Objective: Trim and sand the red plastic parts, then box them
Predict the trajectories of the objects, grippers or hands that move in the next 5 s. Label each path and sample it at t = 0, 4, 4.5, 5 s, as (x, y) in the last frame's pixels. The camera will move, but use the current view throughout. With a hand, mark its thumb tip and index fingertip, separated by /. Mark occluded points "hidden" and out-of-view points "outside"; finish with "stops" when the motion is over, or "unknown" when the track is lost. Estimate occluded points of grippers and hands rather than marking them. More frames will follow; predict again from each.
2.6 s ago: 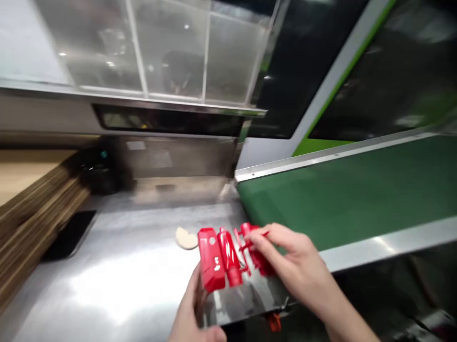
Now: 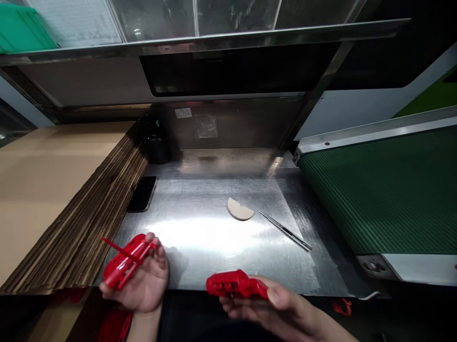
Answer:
red plastic part: (237, 286) (235, 248) stops
slim trimming knife: (286, 232) (286, 232) (301, 230) outside
right hand: (262, 304)/(223, 278) (257, 263)/(254, 275) (290, 222)/(290, 228) outside

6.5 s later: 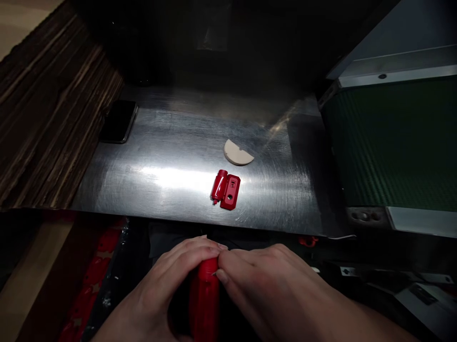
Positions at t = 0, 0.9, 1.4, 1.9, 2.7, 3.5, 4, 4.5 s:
red plastic part: (206, 298) (212, 283) (208, 255) (178, 185) (164, 181) (156, 183) (159, 184) (155, 177)
slim trimming knife: (216, 273) (227, 256) (245, 215) (273, 195) (274, 190) stops
beige half-round sanding pad: (237, 154) (237, 154) (237, 154) (237, 154) (229, 147) (182, 191) (227, 136) (238, 136)
left hand: (213, 339)/(210, 254) (218, 326)/(218, 236) (217, 299)/(206, 214) (183, 205)/(173, 166) (164, 195)/(157, 165) (175, 196)/(149, 167) (158, 199)/(146, 167) (151, 200)/(141, 155)
right hand: (217, 280)/(228, 296) (228, 253)/(235, 281) (235, 223)/(229, 230) (263, 192)/(259, 195) (227, 156)/(232, 155) (185, 194)/(185, 188) (227, 136)/(231, 135) (221, 210)/(227, 175)

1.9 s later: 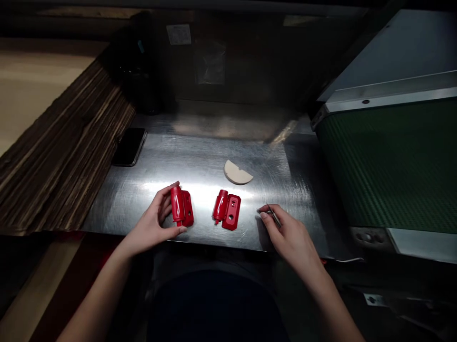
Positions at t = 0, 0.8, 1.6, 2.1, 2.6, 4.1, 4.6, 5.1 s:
red plastic part: (181, 206) (168, 204) (160, 206) (163, 208) (159, 199) stops
red plastic part: (227, 209) (227, 209) (227, 209) (227, 209) (225, 210) (208, 269) (209, 273) (208, 275)
slim trimming knife: (272, 216) (273, 211) (273, 211) (273, 211) (273, 211) (224, 241) (222, 246) (221, 250)
beige half-round sanding pad: (237, 174) (228, 170) (185, 214) (226, 157) (236, 158) stops
left hand: (186, 226)/(177, 187) (168, 218)/(162, 189) (178, 219)/(155, 190) (162, 223)/(152, 191) (156, 221)/(148, 178) (228, 334)/(216, 228) (225, 341)/(210, 233) outside/(212, 235)
right hand: (263, 212)/(260, 214) (227, 178)/(231, 176) (187, 217)/(187, 210) (227, 159)/(230, 156) (223, 231)/(227, 195) (227, 244)/(215, 250) (228, 249)/(213, 246) (226, 254)/(224, 260)

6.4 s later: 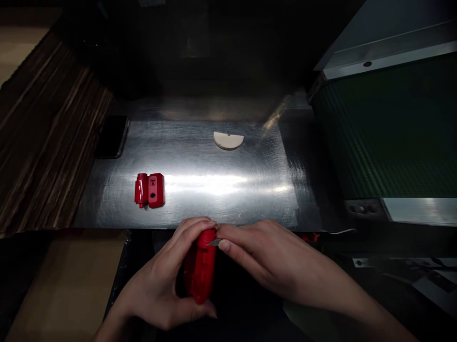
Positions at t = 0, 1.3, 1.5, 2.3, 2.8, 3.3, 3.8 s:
red plastic part: (202, 265) (201, 239) (191, 232) (153, 209) (145, 210) stops
slim trimming knife: (216, 243) (256, 188) (234, 186) (235, 191) stops
beige half-round sanding pad: (228, 141) (228, 141) (228, 141) (191, 215) (184, 208) (179, 218) (178, 217)
left hand: (217, 314)/(212, 224) (209, 257)/(206, 209) (209, 264)/(187, 202) (171, 223)/(143, 185) (172, 226)/(135, 192) (165, 225)/(136, 192) (160, 224)/(135, 191)
right hand: (218, 242)/(221, 258) (242, 189)/(243, 193) (236, 187)/(233, 183) (193, 217)/(194, 207) (181, 220)/(181, 212) (179, 220)/(178, 213) (181, 212)/(183, 204)

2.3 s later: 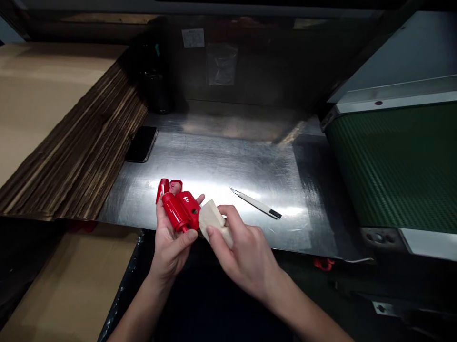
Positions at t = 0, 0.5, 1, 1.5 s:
red plastic part: (181, 211) (174, 211) stops
beige half-round sanding pad: (214, 221) (208, 214) (203, 223) (200, 221)
left hand: (197, 226)/(174, 188) (197, 228)/(166, 193) (192, 227)/(167, 194) (187, 225)/(166, 193)
right hand: (216, 223)/(216, 214) (205, 224)/(204, 217) (203, 224)/(202, 218) (204, 217)/(204, 210)

